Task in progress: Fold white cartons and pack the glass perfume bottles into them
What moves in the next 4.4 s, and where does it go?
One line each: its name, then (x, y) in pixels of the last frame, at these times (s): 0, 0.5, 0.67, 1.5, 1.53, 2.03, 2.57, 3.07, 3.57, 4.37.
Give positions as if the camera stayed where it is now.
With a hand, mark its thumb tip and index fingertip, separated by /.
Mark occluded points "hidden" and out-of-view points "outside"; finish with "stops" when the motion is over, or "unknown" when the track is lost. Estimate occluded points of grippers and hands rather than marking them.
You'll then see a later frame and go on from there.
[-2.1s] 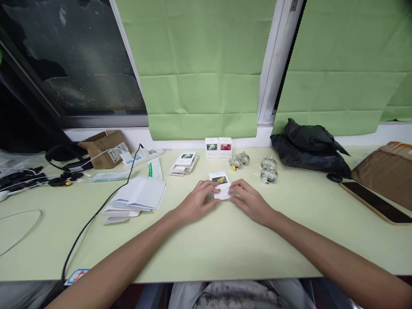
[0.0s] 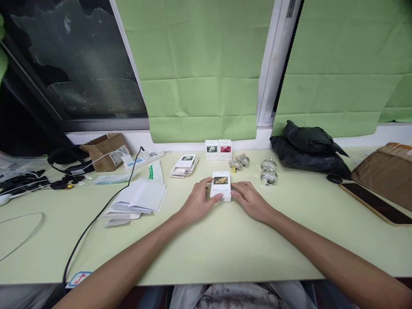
white carton with yellow flower picture: (221, 185) (221, 181) (223, 184) (224, 184) (224, 184) (206, 166) stops
white carton with green flower picture: (186, 160) (186, 160) (186, 160) (186, 160) (186, 160) (186, 160) (186, 160) (186, 160) (188, 160) (184, 143)
left hand: (220, 195)/(214, 180) (219, 191)/(208, 169) (219, 192)/(213, 175) (219, 194)/(218, 185) (218, 193)/(217, 185) (204, 174)/(202, 169) (203, 176)/(201, 171) (184, 161)/(182, 159) (200, 158)/(187, 155) (193, 150)/(174, 141)
right hand: (232, 192)/(226, 186) (233, 194)/(233, 175) (233, 194)/(230, 179) (232, 195)/(230, 183) stops

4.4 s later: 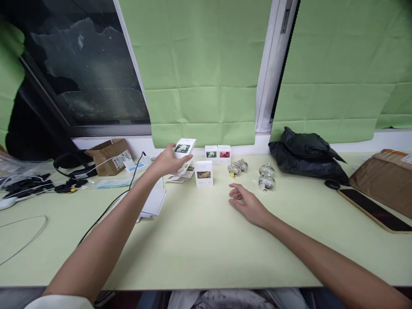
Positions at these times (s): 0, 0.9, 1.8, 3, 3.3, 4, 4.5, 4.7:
white carton with green flower picture: (183, 149) (227, 206) (227, 202) (221, 201) stops
left hand: (193, 156)/(175, 147) (225, 196)/(222, 188) (220, 224)/(226, 201) (217, 219)/(224, 199) (217, 218)/(224, 199) (220, 215)/(227, 198) (218, 225)/(223, 198) (220, 224)/(225, 202)
right hand: (232, 201)/(229, 188) (236, 193)/(235, 191) (240, 199)/(233, 192) (235, 204)/(228, 201) (234, 219)/(226, 200) (234, 211)/(227, 202) (234, 224)/(231, 203) (234, 220)/(232, 212)

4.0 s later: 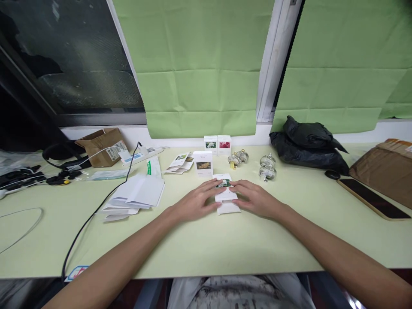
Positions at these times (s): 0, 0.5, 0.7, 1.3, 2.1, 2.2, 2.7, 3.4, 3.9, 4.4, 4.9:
left hand: (220, 205)/(228, 189) (219, 215)/(224, 189) (220, 214)/(225, 193) (220, 205)/(226, 190) (220, 201)/(225, 191) (220, 201)/(225, 192) (221, 208)/(222, 184) (221, 203)/(221, 188) (219, 204)/(223, 187) stops
right hand: (235, 202)/(228, 192) (235, 213)/(231, 193) (234, 210)/(233, 202) (232, 203)/(229, 206) (231, 199)/(223, 188) (231, 199)/(223, 189) (233, 203)/(227, 199) (233, 199)/(229, 199) (233, 201)/(228, 189) (233, 200)/(225, 186) (233, 201)/(225, 186)

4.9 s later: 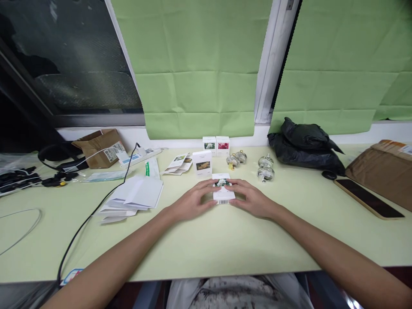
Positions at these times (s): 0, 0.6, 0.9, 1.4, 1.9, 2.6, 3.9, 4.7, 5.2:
white carton with yellow flower picture: (203, 164) (203, 164) (203, 164) (203, 164) (203, 164) (203, 164) (202, 164) (195, 167) (195, 167)
white carton with green flower picture: (223, 188) (223, 188) (223, 188) (223, 188) (223, 177) (225, 174) (222, 173) (214, 165) (214, 164)
left hand: (216, 203)/(222, 188) (217, 204)/(221, 186) (212, 190)/(214, 183) (214, 189)/(213, 189) (214, 189)/(215, 174) (215, 191)/(216, 175) (201, 173)/(190, 160) (191, 176)/(189, 167) (195, 179)/(186, 164)
right hand: (232, 202)/(224, 187) (232, 203)/(224, 185) (235, 190)/(231, 180) (234, 187)/(230, 191) (236, 186)/(232, 174) (236, 186)/(232, 172) (227, 182)/(228, 169) (219, 173)/(217, 165) (220, 176)/(222, 164)

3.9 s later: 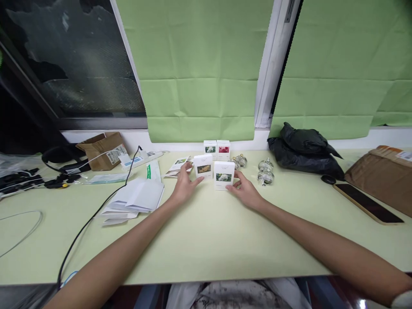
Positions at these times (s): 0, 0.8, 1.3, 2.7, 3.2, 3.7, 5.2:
white carton with green flower picture: (224, 176) (215, 168) stops
plain white folded cardboard insert: (145, 196) (145, 196) (145, 196) (145, 196) (145, 196) (148, 196) (183, 170)
left hand: (203, 176)/(192, 163) (193, 179)/(191, 170) (196, 182)/(187, 167) (212, 200)/(205, 204) (210, 195)/(205, 201) (160, 192)/(143, 181) (179, 161)/(175, 155)
right hand: (228, 186)/(230, 173) (220, 176)/(219, 168) (221, 179)/(223, 168) (240, 196)/(244, 199) stops

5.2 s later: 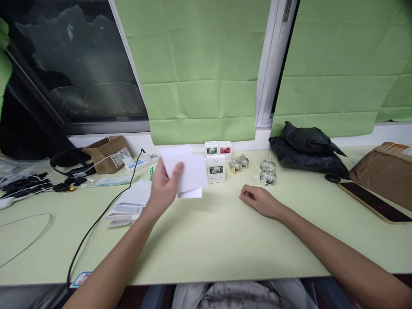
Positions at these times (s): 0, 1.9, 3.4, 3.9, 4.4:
plain white folded cardboard insert: (184, 172) (239, 198) (240, 198) (234, 192) (229, 193)
left hand: (180, 163)/(176, 157) (232, 207)/(227, 186) (233, 219)/(232, 186) (228, 203)/(230, 190) (229, 199)/(226, 193)
right hand: (242, 196)/(245, 200) (239, 197)/(238, 190) (240, 200)/(238, 190) (237, 209)/(235, 184) (239, 200)/(234, 184)

